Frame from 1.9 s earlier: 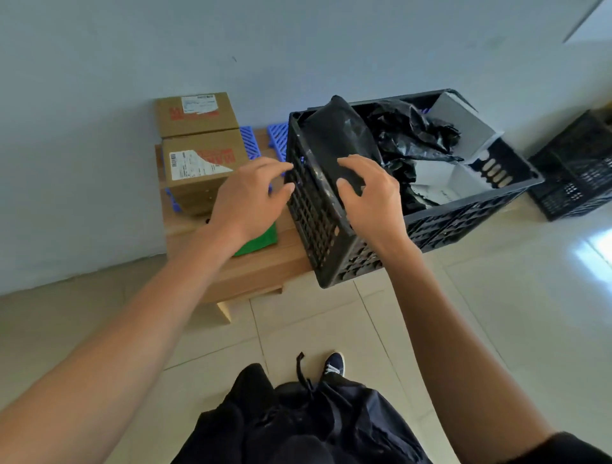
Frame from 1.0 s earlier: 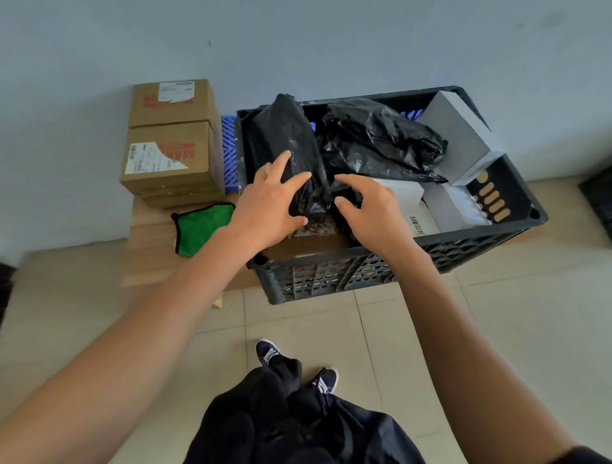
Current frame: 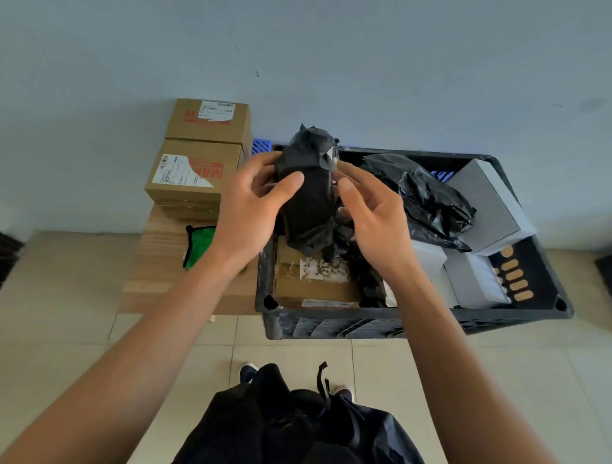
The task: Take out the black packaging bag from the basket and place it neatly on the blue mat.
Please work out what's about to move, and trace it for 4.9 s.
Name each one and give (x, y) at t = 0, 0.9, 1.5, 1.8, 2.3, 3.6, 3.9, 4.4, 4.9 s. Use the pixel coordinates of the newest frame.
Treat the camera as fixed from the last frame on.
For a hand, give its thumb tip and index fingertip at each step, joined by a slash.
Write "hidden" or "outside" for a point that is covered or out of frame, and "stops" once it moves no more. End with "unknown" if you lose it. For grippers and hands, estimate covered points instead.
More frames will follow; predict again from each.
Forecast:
black bag with a hole in its label: (308, 187) (422, 169) (466, 150) (478, 149) (421, 95) (316, 130) (309, 152) (305, 163) (306, 158)
left hand: (297, 178)/(293, 160) (521, 224)/(430, 193) (474, 242)/(465, 191) (478, 234)/(487, 151) (413, 158)/(415, 102) (303, 147)/(312, 128) (300, 167)/(305, 149) (299, 180)/(301, 161) (296, 171)/(300, 158)
right hand: (345, 182)/(341, 163) (482, 207)/(476, 175) (507, 229)/(537, 172) (507, 224)/(528, 174) (444, 150)/(457, 104) (330, 143)/(326, 123) (324, 164)/(318, 146) (326, 180)/(314, 158) (326, 167)/(316, 156)

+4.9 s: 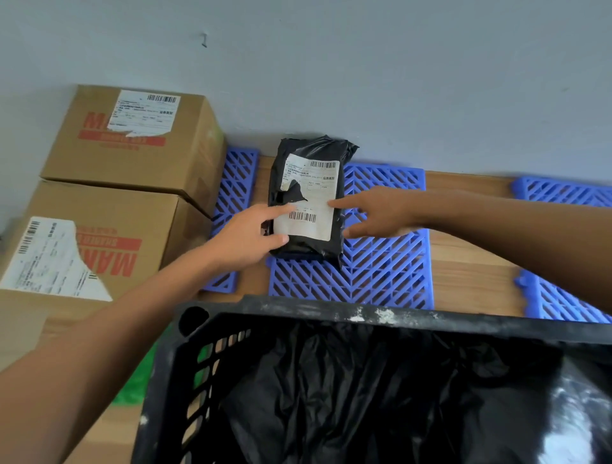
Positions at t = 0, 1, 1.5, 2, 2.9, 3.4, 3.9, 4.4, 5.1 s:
black bag with a hole in its label: (308, 199) (325, 199) stops
black bag with a white label and scrap: (540, 411) (540, 411) (502, 431) outside outside outside hidden outside outside
left hand: (286, 235)/(296, 203) outside outside unknown
right hand: (341, 231)/(327, 197) outside outside outside unknown

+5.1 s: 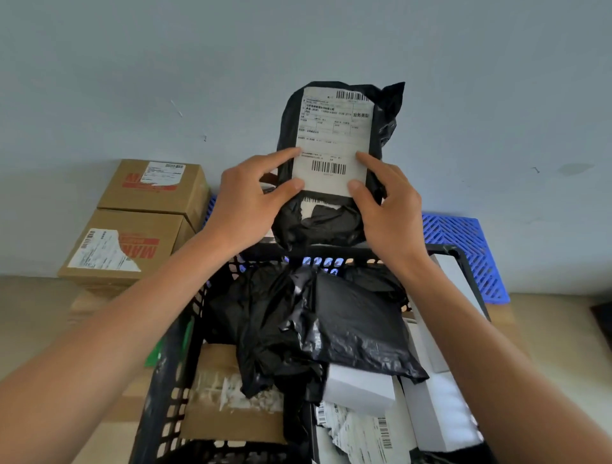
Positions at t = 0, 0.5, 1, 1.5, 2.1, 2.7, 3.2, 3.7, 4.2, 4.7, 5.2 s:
black bag with a white label and scrap: (332, 161) (313, 152) (312, 187) (311, 215) (314, 227) (311, 230) (320, 219) stops
black bag with a split label: (354, 323) (354, 323) (354, 323) (354, 323) (354, 323) (354, 323) (354, 323) (354, 323) (354, 323) (327, 298) (343, 283)
left hand: (300, 179)/(298, 145) (290, 185)/(287, 145) (293, 205)/(296, 184) (296, 224)/(299, 212) (294, 236)/(301, 225) (286, 247)/(298, 241) (295, 223)/(303, 214) (317, 227)/(330, 206) (306, 347)/(307, 311) (324, 352)/(312, 310) (357, 339)/(336, 293)
right hand: (356, 181)/(360, 153) (334, 168)/(338, 145) (330, 202)/(326, 178) (325, 217)/(321, 207) (328, 236)/(323, 222) (326, 251)/(318, 231) (324, 218)/(321, 207) (370, 281)/(360, 258) (354, 365)/(353, 319) (354, 354)/(358, 308) (389, 349)/(389, 304)

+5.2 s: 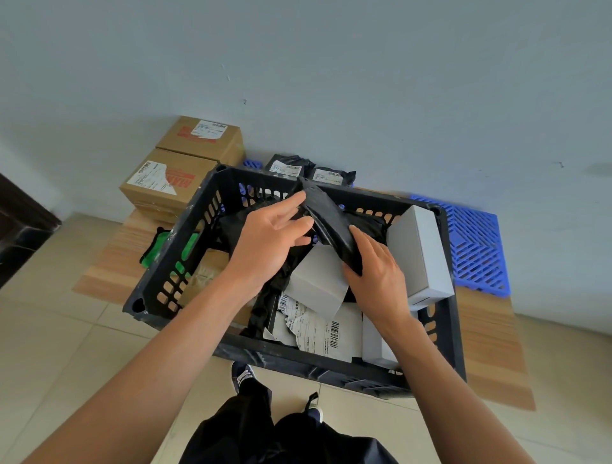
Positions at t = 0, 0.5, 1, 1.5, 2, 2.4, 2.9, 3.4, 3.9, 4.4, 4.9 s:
black bag with a split label: (330, 222) (356, 203) (340, 229) (344, 230) (340, 219) (327, 161) (297, 101) (307, 127) (323, 167) (323, 183) (324, 185)
left hand: (307, 220)/(301, 190) (299, 231)/(297, 199) (301, 252)/(296, 205) (307, 255)/(321, 219) (305, 234)/(317, 201) (291, 174)/(302, 145) (265, 111)/(277, 92) (283, 134)/(293, 124) (302, 174)/(313, 165) (297, 201)/(314, 185) (305, 197)/(315, 187)
right hand: (350, 268)/(355, 228) (375, 231)/(380, 210) (356, 252)/(352, 235) (368, 249)/(405, 202) (362, 236)/(366, 204) (343, 179)/(351, 151) (314, 106)/(318, 88) (325, 132)/(322, 120) (340, 171)/(336, 163) (337, 196)/(334, 184) (331, 204)/(334, 187)

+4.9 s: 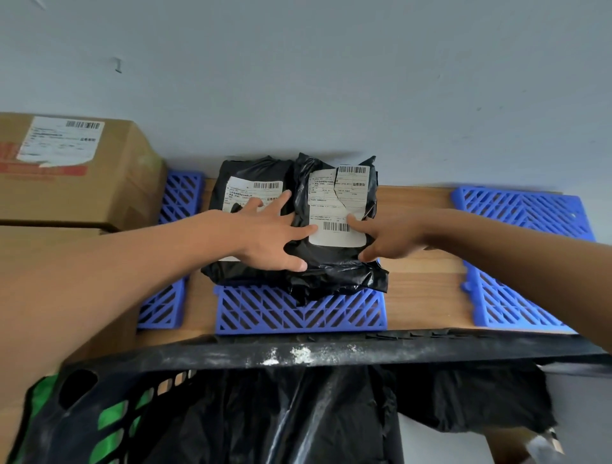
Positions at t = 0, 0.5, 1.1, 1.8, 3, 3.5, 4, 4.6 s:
black bag with crumpled corners: (292, 416) (292, 416) (292, 416) (285, 383) outside outside outside outside
left hand: (307, 260)/(315, 222) (318, 236)/(325, 207) outside/(429, 404) outside unknown
right hand: (355, 255)/(346, 210) (364, 222)/(363, 188) outside/(422, 429) outside unknown

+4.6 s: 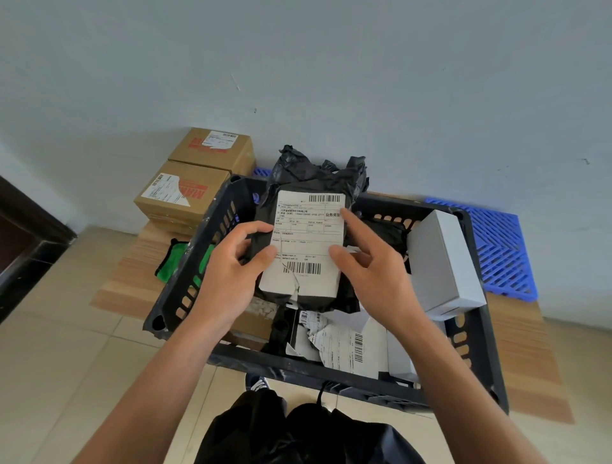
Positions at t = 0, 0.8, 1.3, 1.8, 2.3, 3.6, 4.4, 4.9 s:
black bag with crumpled corners: (308, 237) (301, 142) (298, 123) (293, 170) (296, 182) (289, 166) stops
black bag with a blue-white patch: (288, 268) (288, 268) (288, 268) (288, 268) (288, 268) (288, 268) (274, 248) (273, 244)
left hand: (272, 248)/(274, 228) (272, 159)/(275, 135) (275, 140)/(281, 120) (275, 183)/(280, 166) (279, 194)/(284, 176) (277, 202)/(285, 193) (256, 279)/(265, 250) (250, 263)/(252, 225)
right hand: (337, 246)/(343, 208) (328, 158)/(326, 136) (317, 141)/(314, 118) (308, 192)/(304, 165) (315, 205)/(307, 181) (305, 211)/(298, 197) (288, 288)/(282, 243) (279, 255)/(282, 230)

